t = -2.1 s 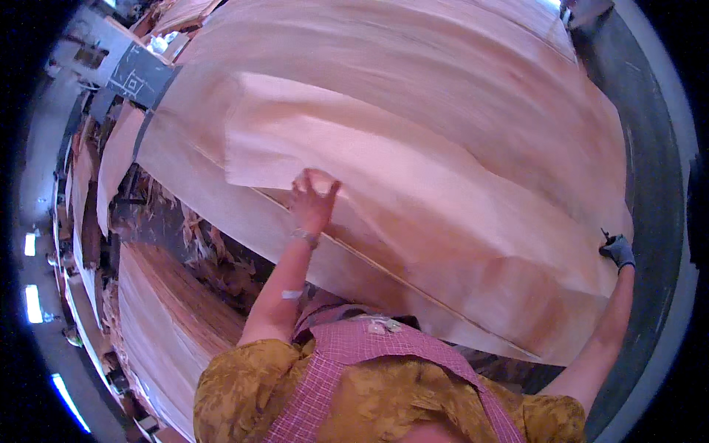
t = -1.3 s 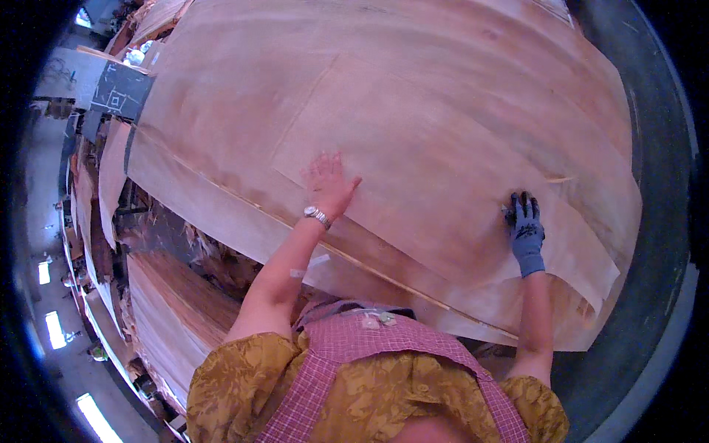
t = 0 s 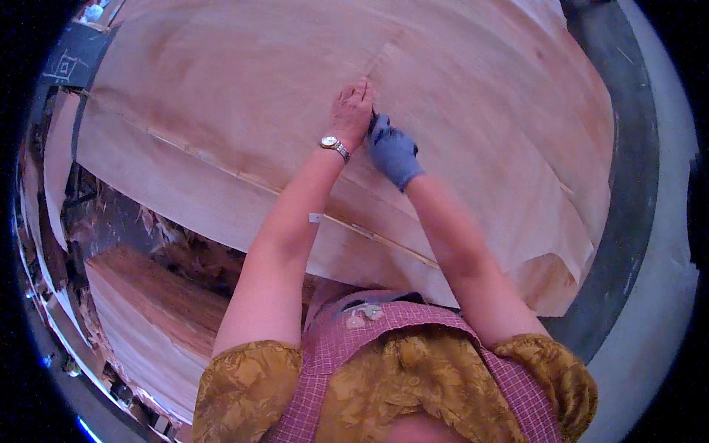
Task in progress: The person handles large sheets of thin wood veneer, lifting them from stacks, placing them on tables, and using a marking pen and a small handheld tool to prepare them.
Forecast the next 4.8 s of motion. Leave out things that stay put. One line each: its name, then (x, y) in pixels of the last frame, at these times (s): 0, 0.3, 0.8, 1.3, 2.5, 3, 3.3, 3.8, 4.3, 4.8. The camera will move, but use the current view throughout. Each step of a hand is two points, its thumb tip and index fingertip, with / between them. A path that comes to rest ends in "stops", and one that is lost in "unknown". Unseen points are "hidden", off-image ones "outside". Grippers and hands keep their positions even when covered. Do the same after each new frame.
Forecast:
small veneer sheet with curved cutout: (454, 161) (454, 161) (454, 161) (454, 161) (454, 161) (454, 161) (454, 161) (454, 161) (478, 143) (519, 117)
small utility knife: (372, 117) (380, 184) (422, 224) (491, 235) (416, 86) (501, 187) (507, 226) (525, 230) (525, 222) (596, 132)
short white tape strip: (316, 218) (307, 218) (303, 244) (359, 278) (340, 214) (325, 209) (386, 238) (386, 226) (398, 230) (391, 235)
left hand: (366, 105)/(367, 85) (375, 119)/(359, 86) (375, 152)/(369, 111) (419, 192)/(425, 148) (390, 121)/(386, 77) (394, 118)/(408, 90) (458, 178)/(472, 145) (454, 171)/(467, 138) (459, 174)/(456, 136) (461, 167)/(460, 139)
right hand: (373, 136)/(382, 126) (390, 204)/(392, 185) (433, 237)/(427, 223) (498, 239)/(496, 237) (428, 92)/(425, 87) (506, 199)/(509, 189) (509, 239)/(513, 228) (525, 232)/(531, 225) (527, 224)/(533, 214) (597, 133)/(597, 125)

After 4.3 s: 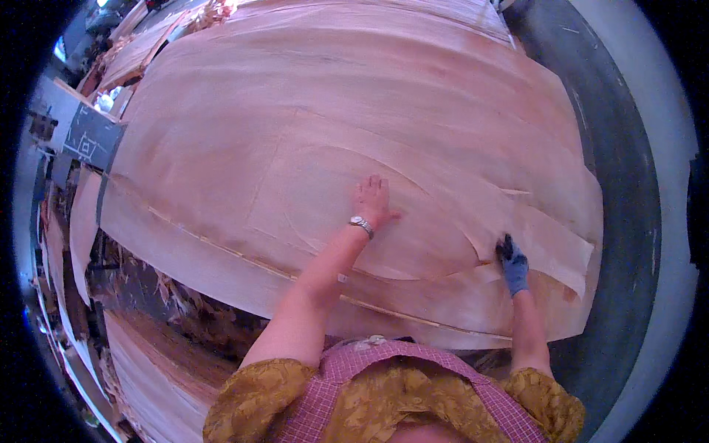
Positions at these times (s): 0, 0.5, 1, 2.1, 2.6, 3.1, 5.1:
small veneer sheet with curved cutout: (427, 183) (438, 138) (375, 107) (359, 98) (361, 105) (389, 111) (333, 78)
small utility knife: (500, 247) (516, 107) (402, 214) (360, 213) (328, 259) (493, 283) (331, 155)
short white tape strip: (342, 277) (333, 280) (298, 247) (256, 275) (298, 278) (472, 268) (265, 205)
left hand: (396, 215)/(382, 179) (392, 206)/(385, 180) (347, 170)/(346, 168) (299, 153)/(303, 151) (351, 160)/(350, 155) (443, 274)/(454, 262) (266, 159)/(270, 166)
right hand: (502, 248)/(507, 236) (514, 107)/(516, 101) (408, 214)/(411, 210) (350, 221)/(352, 209) (324, 284)/(317, 279) (477, 288)/(473, 284) (341, 159)/(337, 151)

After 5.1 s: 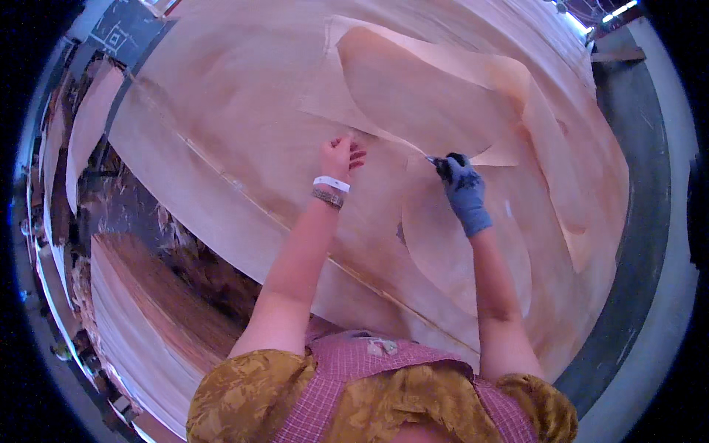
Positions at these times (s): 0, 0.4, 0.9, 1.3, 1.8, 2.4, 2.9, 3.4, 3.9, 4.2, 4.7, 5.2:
small veneer sheet with curved cutout: (482, 83) (454, 90) (459, 126) (462, 138) (457, 122) (457, 122) (457, 122) (457, 122) (464, 119) (466, 112) (468, 94) (458, 91)
small utility knife: (435, 162) (481, 233) (434, 269) (385, 208) (380, 198) (385, 189) (353, 198) (380, 217) (367, 188) (362, 193) (365, 187) (524, 105)
short white tape strip: (331, 183) (322, 173) (313, 230) (318, 230) (321, 238) (325, 232) (323, 230) (333, 239) (322, 236) (328, 234) (297, 234) (336, 241)
left hand: (352, 129)/(350, 137) (344, 126)/(341, 129) (334, 182)/(330, 188) (339, 188)/(332, 188) (345, 200)/(328, 175) (346, 199)/(332, 174) (328, 190)/(333, 171) (342, 208)/(355, 187) (338, 203)/(342, 184) (335, 195)/(319, 183) (329, 187)/(330, 174) (354, 206)/(353, 199)
right hand: (445, 171)/(444, 161) (479, 237)/(479, 229) (433, 276)/(439, 265) (380, 224)/(395, 213) (377, 212)/(385, 203) (392, 197)/(394, 190) (356, 212)/(361, 201) (391, 229)/(393, 220) (373, 203)/(369, 198) (367, 209)/(373, 204) (367, 202)/(371, 202) (505, 117)/(507, 112)

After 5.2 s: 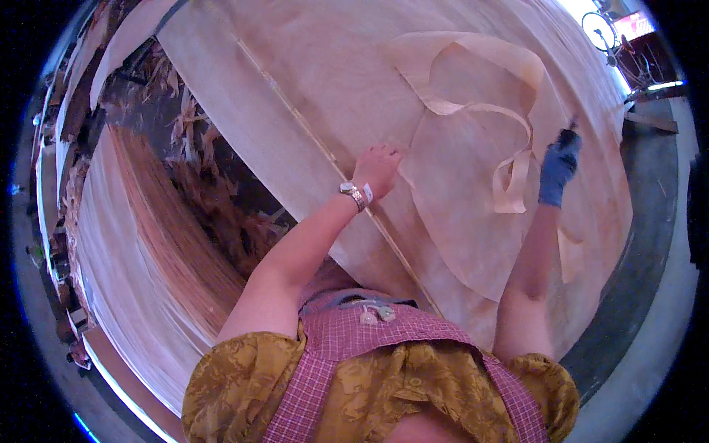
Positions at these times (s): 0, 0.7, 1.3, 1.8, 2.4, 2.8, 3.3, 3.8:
small utility knife: (571, 130) (402, 183) (428, 144) (403, 117) (465, 136) (456, 170) (352, 81) outside
short white tape strip: (367, 193) (370, 189) (406, 154) (390, 130) (388, 139) stops
left hand: (396, 165)/(396, 159) (399, 164)/(395, 159) (396, 162)/(402, 147) (397, 168)/(404, 154) (399, 176)/(408, 162) (290, 74)/(290, 73) unknown
right hand: (553, 133)/(554, 130) (384, 203)/(380, 199) (418, 160)/(417, 162) (398, 132)/(406, 133) (440, 143)/(449, 141) (445, 171)/(437, 171) (343, 73)/(336, 89) outside

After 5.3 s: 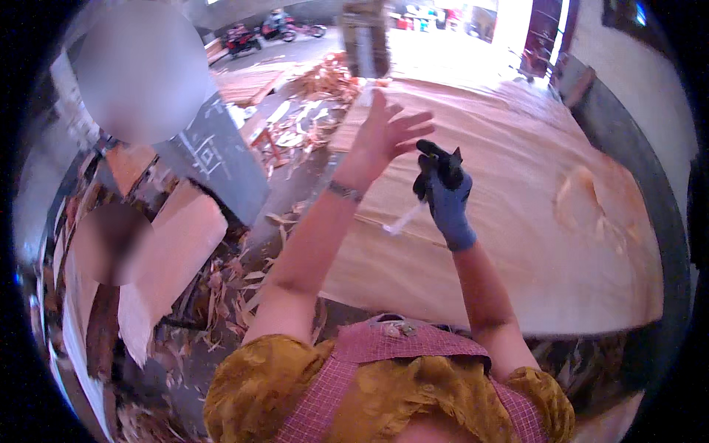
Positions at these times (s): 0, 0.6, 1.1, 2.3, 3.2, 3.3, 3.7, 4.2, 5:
small veneer sheet with curved cutout: (598, 205) (598, 205) (598, 205) (598, 205) (598, 205) (598, 205) (598, 205) (590, 191) (588, 193)
small utility knife: (455, 159) (570, 282) (587, 289) (601, 308) (626, 268) (625, 264) (629, 273) (610, 240) (585, 233)
long white tape strip: (404, 218) (555, 264) (578, 273) (596, 299) (622, 293) (620, 290) (625, 273) (605, 255) hidden
left hand: (395, 99)/(420, 109) (555, 243)/(546, 245) (582, 247)/(579, 245) (592, 295)/(599, 287) (619, 280)/(622, 273) (623, 271)/(627, 263) (621, 273)/(623, 266) (580, 228)/(585, 216) (587, 244)/(590, 234)
right hand: (421, 164)/(424, 144) (557, 286)/(553, 281) (581, 283)/(577, 284) (598, 309)/(595, 310) (625, 273)/(623, 273) (623, 266)/(621, 268) (625, 276)/(624, 278) (607, 245)/(605, 246) (589, 241)/(590, 241)

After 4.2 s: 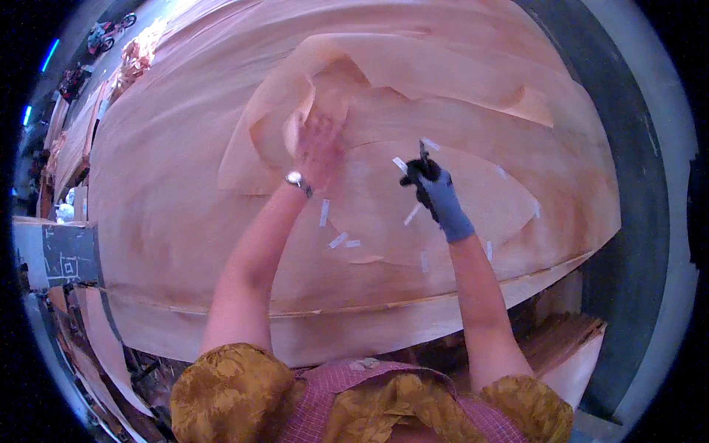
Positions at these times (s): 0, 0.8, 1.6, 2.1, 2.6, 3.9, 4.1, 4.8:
small veneer sheet with curved cutout: (338, 72) (338, 76) (338, 76) (338, 76) (338, 76) (328, 118) (339, 130) (341, 107)
oval veneer patch: (427, 205) (427, 205) (427, 205) (433, 204) (438, 202) (413, 192) stops
small utility knife: (423, 154) (376, 143) (428, 199) (467, 213) (432, 243) (462, 120) (503, 141) (312, 287)
long thin bamboo stick: (366, 307) (366, 307) (366, 307) (366, 307) (366, 307) hidden hidden (247, 286)
large veneer sheet: (338, 188) (338, 188) (338, 188) (338, 192) (323, 212) (316, 230) stops
long white tape strip: (410, 194) hidden (254, 316) (251, 334) (256, 334) (200, 320) (219, 327) (239, 340)
left hand: (340, 150)/(343, 124) (369, 172)/(373, 151) (268, 197)/(255, 183) (249, 224)/(226, 212) (264, 208)/(235, 193) (183, 196)/(171, 174) (175, 232)/(154, 228) (185, 275)/(167, 282)
right hand: (413, 169)/(410, 170) (387, 155)/(395, 152) (428, 208)/(430, 192) (471, 218)/(476, 198) (439, 242)/(437, 227) (460, 123)/(457, 108) (492, 148)/(498, 132) (321, 286)/(316, 272)

